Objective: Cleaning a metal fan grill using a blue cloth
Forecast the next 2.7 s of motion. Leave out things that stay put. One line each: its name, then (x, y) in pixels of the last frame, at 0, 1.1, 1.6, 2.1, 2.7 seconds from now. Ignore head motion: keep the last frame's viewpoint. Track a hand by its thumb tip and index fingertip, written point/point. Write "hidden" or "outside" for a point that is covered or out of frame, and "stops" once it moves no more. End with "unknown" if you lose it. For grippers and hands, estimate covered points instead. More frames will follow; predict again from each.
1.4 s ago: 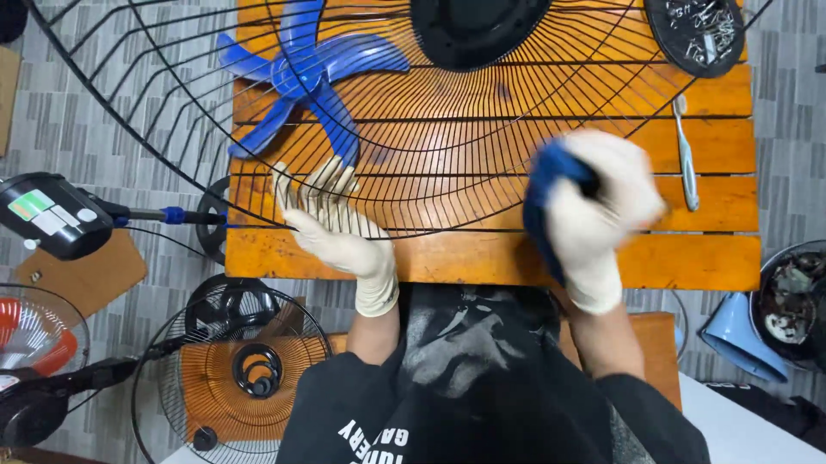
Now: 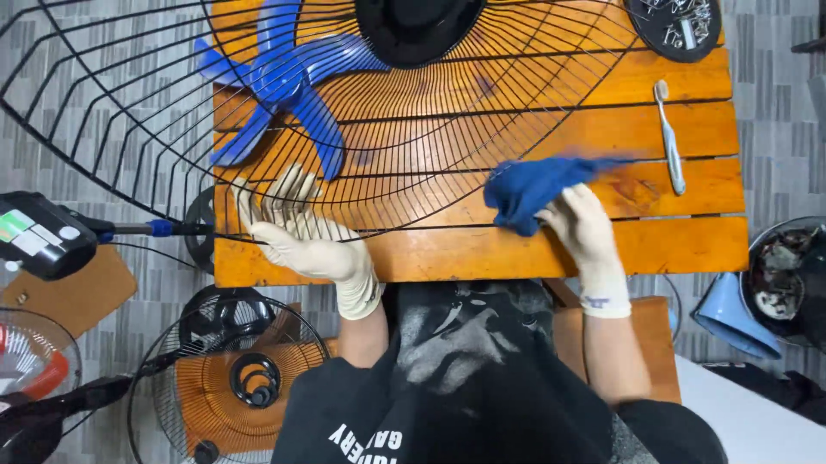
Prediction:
large black wire fan grill: (342, 77) (322, 94) (317, 97) (342, 94) (429, 86)
blue cloth: (536, 188) (519, 168) (554, 192) (552, 214) (431, 208)
left hand: (275, 240)/(259, 231) (255, 236)/(230, 231) (272, 250)/(247, 245) (286, 237)/(264, 241) (318, 227)/(309, 219)
right hand: (573, 191)/(582, 195) (546, 176)/(549, 169) (618, 186)/(619, 160) (550, 203)/(554, 187) (459, 192)/(465, 199)

